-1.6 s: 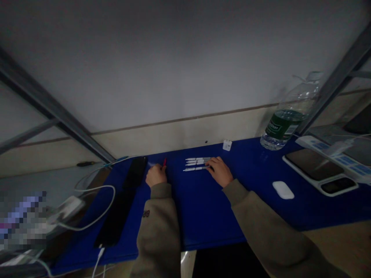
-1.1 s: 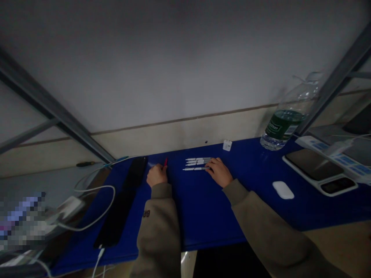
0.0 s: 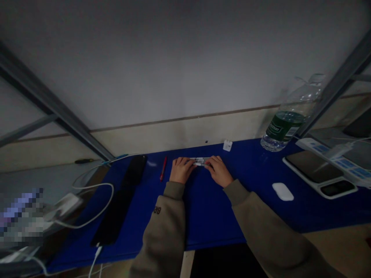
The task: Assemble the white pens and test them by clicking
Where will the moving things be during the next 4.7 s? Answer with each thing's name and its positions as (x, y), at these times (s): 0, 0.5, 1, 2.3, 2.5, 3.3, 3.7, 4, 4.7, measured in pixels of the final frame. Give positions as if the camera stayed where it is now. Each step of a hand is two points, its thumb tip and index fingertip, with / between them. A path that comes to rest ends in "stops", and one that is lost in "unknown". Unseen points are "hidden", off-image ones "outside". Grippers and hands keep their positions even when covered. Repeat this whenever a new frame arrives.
small gray pen tip piece: hidden hidden hidden hidden hidden (212, 155) (222, 156) (222, 153) (222, 150)
left hand: (196, 166)/(196, 161) (199, 168)/(198, 166) (199, 166)/(198, 165) (202, 167)/(203, 164) (201, 168)/(203, 164) (202, 165)/(196, 172) (203, 166)/(198, 172) (203, 167)/(199, 168) (204, 168)/(204, 167)
right hand: (207, 166)/(205, 165) (205, 168)/(199, 167) (207, 163)/(206, 165) (206, 165)/(203, 162) (204, 167)/(203, 163) (217, 154)/(213, 153) (226, 158)/(224, 152) (226, 152)/(225, 149) (210, 158)/(205, 158)

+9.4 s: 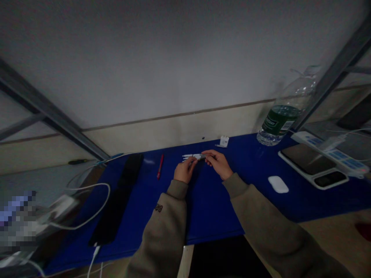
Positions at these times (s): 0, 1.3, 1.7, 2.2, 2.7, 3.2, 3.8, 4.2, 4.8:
right hand: (207, 155)/(202, 154) (213, 149)/(203, 154) (211, 153)/(204, 150) (212, 154)/(205, 148) (212, 154)/(205, 149) (211, 155)/(204, 154) (211, 152)/(204, 152) (210, 156)/(205, 152) (211, 156)/(206, 153)

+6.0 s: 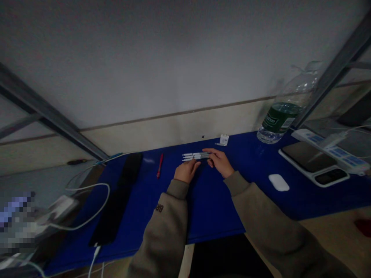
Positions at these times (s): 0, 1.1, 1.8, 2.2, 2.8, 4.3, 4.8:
small gray pen tip piece: (219, 144) (218, 145) (217, 149) (210, 152) hidden hidden hidden
right hand: (209, 155)/(202, 151) (215, 149)/(213, 145) (218, 150)/(219, 150) (213, 147)/(210, 149) (202, 159)/(200, 159) (202, 160)/(198, 158) (202, 160)/(197, 159)

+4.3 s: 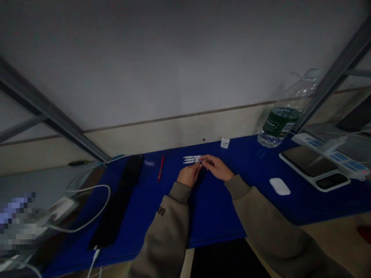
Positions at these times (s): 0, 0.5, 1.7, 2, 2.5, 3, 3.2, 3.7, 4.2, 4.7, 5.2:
white click pen: (199, 163) (200, 164) (194, 159) (209, 153) (213, 160) (221, 159) (222, 163) stops
left hand: (203, 168)/(203, 165) (203, 168)/(202, 166) (185, 155)/(188, 154) (196, 159)/(200, 160) (213, 172)/(212, 178) (216, 173)/(215, 181) (212, 169)/(212, 178) (206, 168)/(202, 172) (205, 170)/(202, 171) (203, 173)/(204, 173) (204, 174)/(207, 174)
right hand: (204, 162)/(199, 161) (203, 163)/(199, 161) (200, 166)/(196, 158) (216, 149)/(212, 150) (215, 150)/(213, 155) (228, 145)/(225, 159) (232, 147)/(231, 160) (238, 148)/(235, 159) stops

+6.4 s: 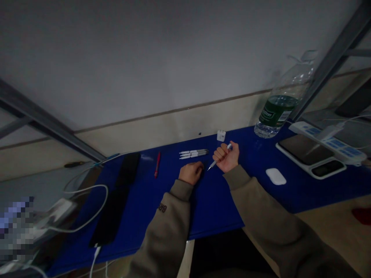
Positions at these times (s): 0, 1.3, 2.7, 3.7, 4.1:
white click pen: (220, 158) (220, 156) (187, 153) (170, 161) (165, 163)
left hand: (200, 168)/(204, 169) (206, 165)/(207, 169) (190, 155)/(190, 153) unknown
right hand: (231, 140)/(229, 153) (230, 140)/(229, 153) (195, 164)/(196, 162) (196, 160)/(197, 166) (196, 160)/(198, 166)

